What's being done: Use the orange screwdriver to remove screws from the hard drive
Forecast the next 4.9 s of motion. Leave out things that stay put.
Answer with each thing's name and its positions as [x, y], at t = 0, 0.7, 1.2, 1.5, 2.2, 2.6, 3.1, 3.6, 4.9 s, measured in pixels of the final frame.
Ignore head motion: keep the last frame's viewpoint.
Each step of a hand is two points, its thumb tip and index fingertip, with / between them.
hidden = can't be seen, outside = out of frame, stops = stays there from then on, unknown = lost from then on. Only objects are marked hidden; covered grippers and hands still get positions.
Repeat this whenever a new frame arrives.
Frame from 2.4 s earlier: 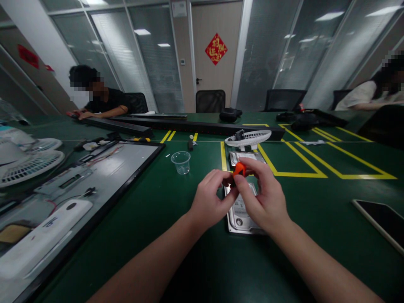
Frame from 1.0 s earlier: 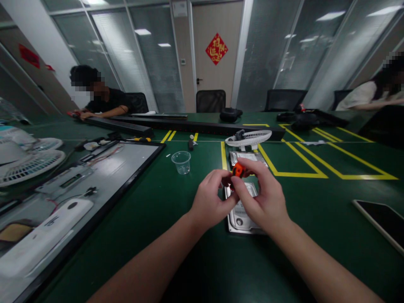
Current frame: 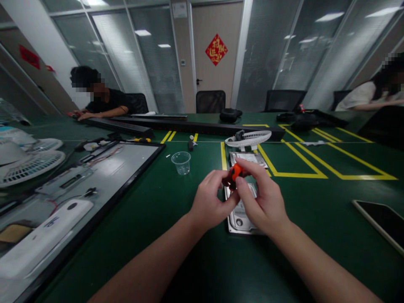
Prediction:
right hand: [238, 182]/[235, 161] [237, 181]/[236, 162] [239, 179]/[238, 159] [237, 179]/[237, 161] [240, 178]/[235, 160] [236, 180]/[236, 161] [238, 179]/[236, 160] [238, 181]/[237, 163] [234, 180]/[239, 168]

